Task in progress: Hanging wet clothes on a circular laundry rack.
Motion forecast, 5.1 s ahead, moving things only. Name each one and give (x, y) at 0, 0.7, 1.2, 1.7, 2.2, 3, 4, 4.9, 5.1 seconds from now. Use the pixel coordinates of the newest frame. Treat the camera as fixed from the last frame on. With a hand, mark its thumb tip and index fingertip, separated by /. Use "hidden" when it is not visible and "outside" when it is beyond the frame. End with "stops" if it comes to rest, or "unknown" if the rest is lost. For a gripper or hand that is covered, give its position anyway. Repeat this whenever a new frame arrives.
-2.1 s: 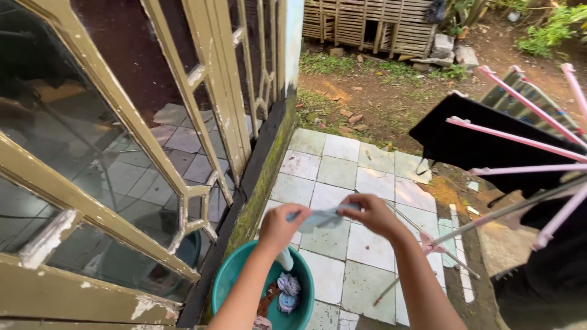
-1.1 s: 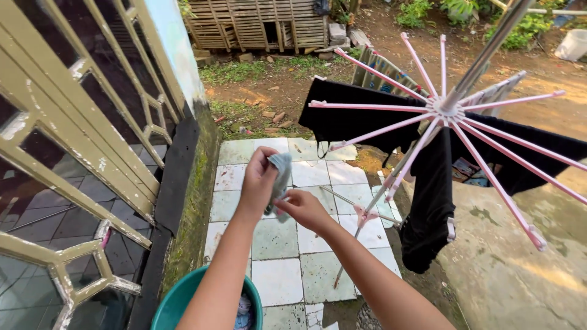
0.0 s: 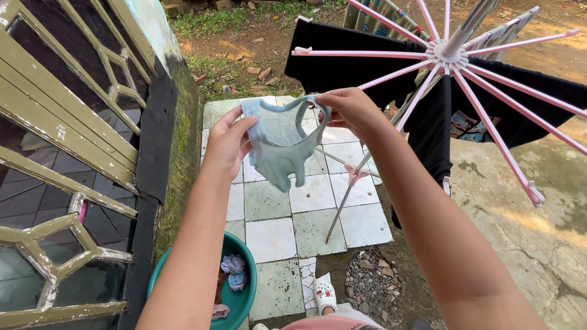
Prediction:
pale gray-blue undergarment: (280, 147) (380, 99) (387, 104) stops
blue and purple underwear: (238, 280) (238, 280) (238, 280) (238, 280) (238, 280) (240, 283) (203, 263) (239, 217) (234, 223)
left hand: (252, 119)/(250, 105) (361, 74)/(355, 71) (383, 92)/(386, 76) (335, 80)/(333, 44) (183, 199)/(168, 173) (196, 322)/(176, 304) (171, 290)/(161, 281) (195, 220)/(192, 215) (198, 208)/(193, 208)
right hand: (318, 97)/(314, 105) (412, 57)/(417, 48) (423, 69)/(419, 62) (341, 84)/(336, 45) (199, 198)/(174, 172) (247, 292)/(232, 291) (189, 235)/(189, 242) (199, 223)/(194, 211) (265, 201)/(260, 192)

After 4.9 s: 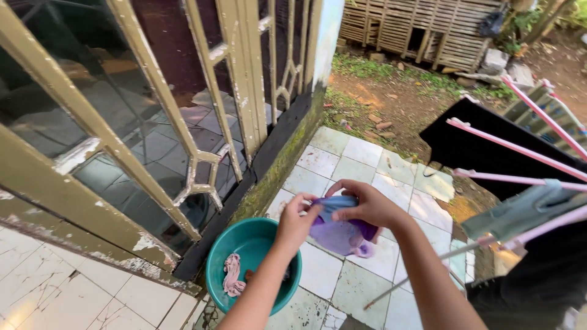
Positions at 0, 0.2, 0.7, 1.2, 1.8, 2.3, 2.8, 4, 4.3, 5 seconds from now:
blue and purple underwear: (339, 225) (332, 228) (370, 207) (383, 202) (399, 202) (396, 168) (365, 174) (367, 179) (369, 192) (486, 184)
left hand: (320, 205)/(318, 200) (330, 197)/(324, 196) (356, 191)/(351, 169) (396, 203)/(389, 186) (344, 208)/(351, 210) (351, 165)/(365, 168) (323, 193)/(319, 178) (415, 170)/(426, 170) (404, 194)/(414, 184) (472, 166)/(474, 156)
right hand: (332, 207)/(330, 197) (373, 224)/(371, 215) (406, 190)/(403, 181) (395, 210)/(399, 187) (439, 174)/(422, 167) (481, 130)/(468, 134) (422, 202)/(419, 190) (427, 148)/(414, 158) (427, 159)/(418, 166) (539, 174)/(543, 179)

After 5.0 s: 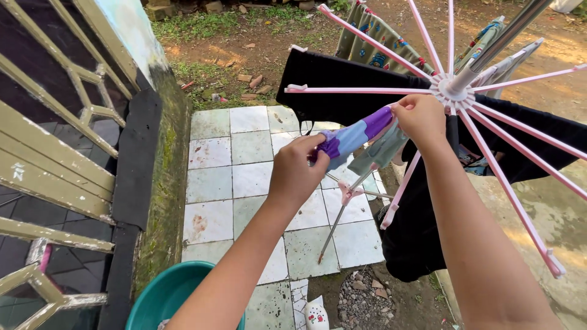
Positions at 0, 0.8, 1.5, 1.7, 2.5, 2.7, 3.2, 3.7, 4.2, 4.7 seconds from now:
blue and purple underwear: (353, 139) (358, 148) (362, 156) (358, 159) (348, 158) (337, 169) (340, 141) stops
left hand: (326, 151)/(324, 136) (312, 139)/(314, 134) (329, 168)/(333, 162) (326, 169)/(329, 164) (353, 146)/(355, 130) (357, 142)/(360, 127) (284, 147)/(274, 105) (148, 285)/(102, 264) outside outside
right hand: (391, 108)/(395, 110) (400, 108)/(413, 96) (318, 177)/(349, 161) (320, 173)/(345, 160) (394, 136)/(392, 116) (399, 133)/(393, 115) (290, 149)/(279, 108) (150, 287)/(110, 262) (189, 304)/(161, 305) (209, 320)/(200, 314)

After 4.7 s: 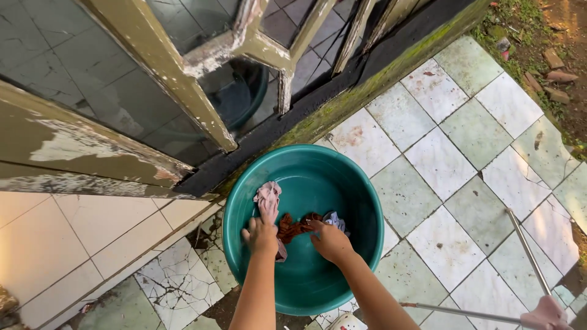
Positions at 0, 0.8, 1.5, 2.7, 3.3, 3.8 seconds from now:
dusty pink underwear: (269, 204) (383, 210) outside outside outside outside
left hand: (276, 231)/(266, 208) (320, 183)/(325, 176) unknown
right hand: (312, 238)/(309, 221) (518, 228)/(469, 208) outside unknown

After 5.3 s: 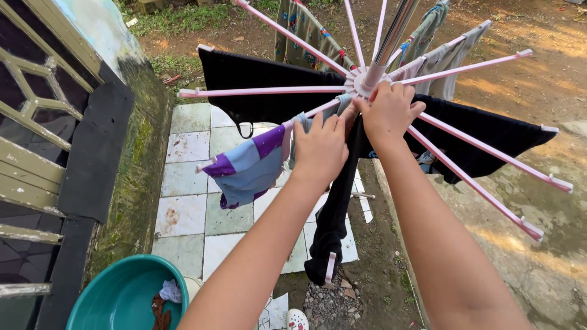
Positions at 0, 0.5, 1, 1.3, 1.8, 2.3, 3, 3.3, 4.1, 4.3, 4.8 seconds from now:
dusty pink underwear: (349, 115) (337, 164) stops
pale lavender printed underwear: (171, 291) (171, 291) (171, 291) (171, 291) (171, 291) outside outside outside (44, 326) (70, 312) outside
left hand: (338, 150)/(338, 115) (267, 133)/(263, 90) (53, 279)/(17, 247) outside outside outside outside outside outside outside outside
right hand: (355, 102)/(374, 100) (276, 142)/(274, 91) (81, 284)/(39, 245) outside/(22, 316) (173, 329)/(160, 313) outside outside (12, 313)/(18, 320) outside/(37, 328) (69, 311)/(71, 307) (90, 274)/(80, 277)

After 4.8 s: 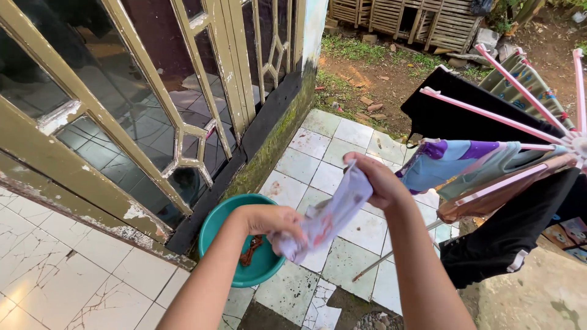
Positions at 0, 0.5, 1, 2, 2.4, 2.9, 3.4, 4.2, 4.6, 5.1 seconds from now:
pale lavender printed underwear: (328, 215) (349, 222) (359, 190) (511, 181) (534, 178) (508, 187) (480, 194) (451, 142) (470, 108) (502, 71)
pink circular laundry rack: (578, 148) (578, 148) (578, 148) (578, 148) (578, 148) (578, 148) (578, 148) (582, 144) outside outside
left hand: (298, 223)/(310, 229) (352, 197)/(351, 206) (346, 160)/(362, 172) (498, 184)/(489, 174) (481, 175)/(496, 166) (466, 187)/(467, 184) (456, 186)/(456, 183) (428, 133)/(434, 125) (447, 112)/(453, 99) (466, 146)/(480, 118)
right hand: (353, 163)/(345, 162) (358, 161)/(348, 159) (381, 177)/(374, 185) (541, 153)/(543, 154) (494, 189)/(509, 183) (458, 200)/(491, 185) (460, 190)/(487, 177) (552, 191)/(563, 185) (504, 175)/(518, 157) (468, 165)/(479, 131)

